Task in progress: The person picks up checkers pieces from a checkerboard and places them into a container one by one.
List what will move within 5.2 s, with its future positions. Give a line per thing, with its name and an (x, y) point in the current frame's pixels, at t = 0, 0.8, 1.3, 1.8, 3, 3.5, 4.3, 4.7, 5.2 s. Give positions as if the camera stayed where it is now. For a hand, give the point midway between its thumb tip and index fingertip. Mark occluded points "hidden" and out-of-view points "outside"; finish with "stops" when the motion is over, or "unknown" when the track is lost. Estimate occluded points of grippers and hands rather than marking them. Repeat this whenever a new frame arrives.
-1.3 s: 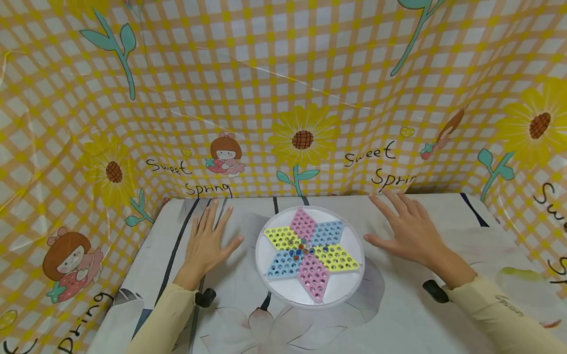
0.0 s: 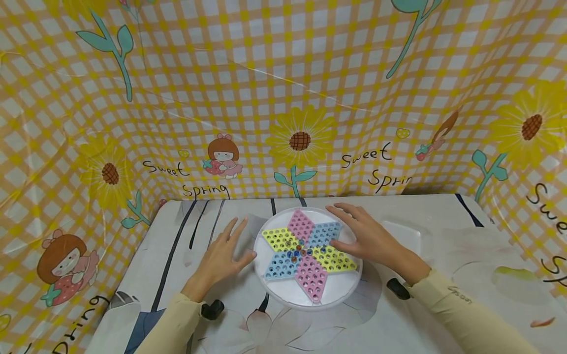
dark blue marble: (323, 250) (323, 250) (323, 250) (323, 247) (323, 249) (323, 249) (318, 232) (319, 231) (333, 220)
left hand: (266, 235) (272, 257) (273, 259) stops
right hand: (343, 225) (333, 237) (336, 247) (337, 249) (337, 249) (337, 248) (334, 233) (334, 231) (347, 222)

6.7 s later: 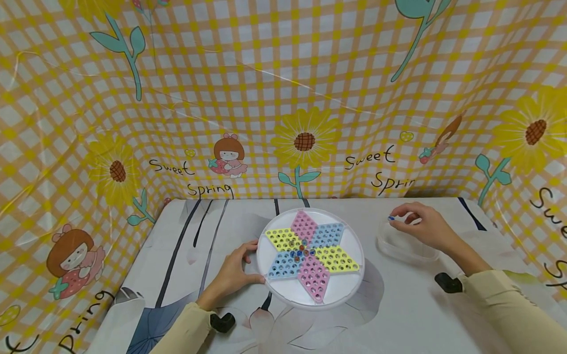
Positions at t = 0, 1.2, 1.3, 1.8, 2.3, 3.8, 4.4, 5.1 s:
dark blue marble: (392, 218) (387, 224) (383, 233) stops
right hand: (403, 219) (398, 225) (399, 225) (400, 218) (395, 211) (342, 216) (332, 222) (324, 235)

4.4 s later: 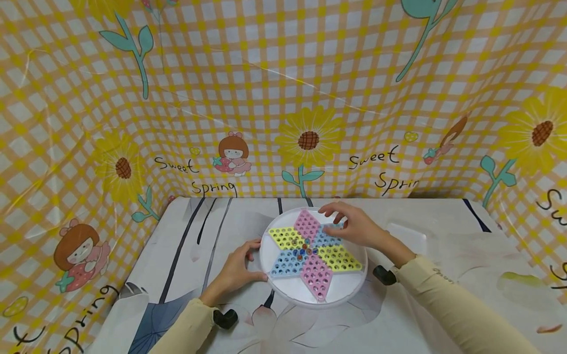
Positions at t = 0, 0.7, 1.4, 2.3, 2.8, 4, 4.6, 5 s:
dark blue marble: (315, 250) (315, 250) (315, 250) (315, 250) (315, 249) (316, 231) (318, 231) (328, 225)
right hand: (336, 221) (327, 234) (328, 249) (329, 251) (329, 250) (331, 232) (333, 231) (343, 226)

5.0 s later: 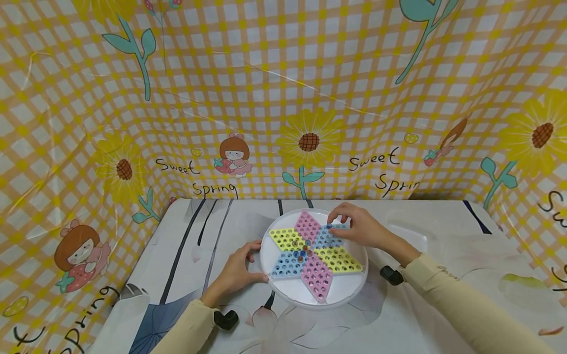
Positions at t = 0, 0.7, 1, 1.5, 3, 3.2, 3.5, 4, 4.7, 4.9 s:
dark blue marble: (329, 226) (357, 219) (373, 218) (391, 219) (391, 230) (391, 231) (391, 231) (386, 237) stops
right hand: (344, 228) (370, 221) (386, 220) (404, 221) (403, 232) (403, 232) (403, 233) (401, 230) stops

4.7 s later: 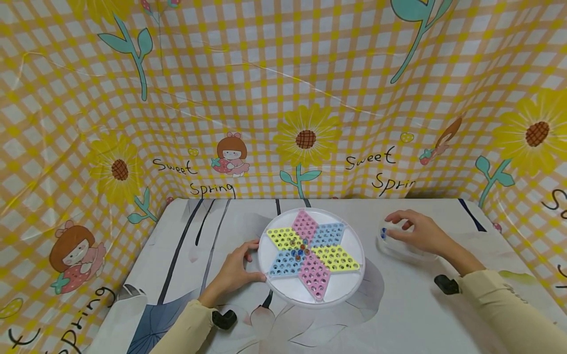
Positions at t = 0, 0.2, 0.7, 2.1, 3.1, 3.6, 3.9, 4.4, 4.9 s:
right hand: (399, 226) (400, 224) (397, 218) (366, 209) (337, 218) (324, 223) (321, 225) (318, 234) (319, 240)

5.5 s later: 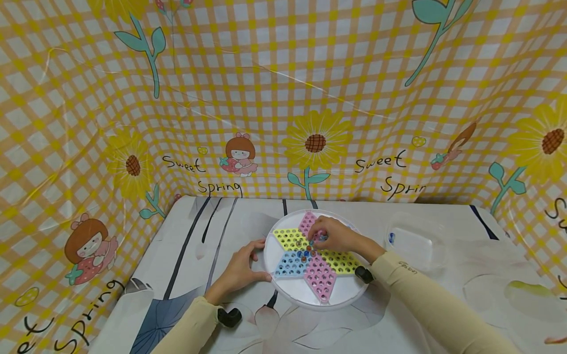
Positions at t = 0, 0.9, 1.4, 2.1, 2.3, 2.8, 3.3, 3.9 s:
light teal marble: (311, 242) (312, 237) (314, 226) (315, 220) (315, 220) (325, 218) (347, 218) (380, 219)
right hand: (326, 242) (328, 236) (329, 225) (329, 220) (330, 220) (340, 220) (361, 220) (394, 221)

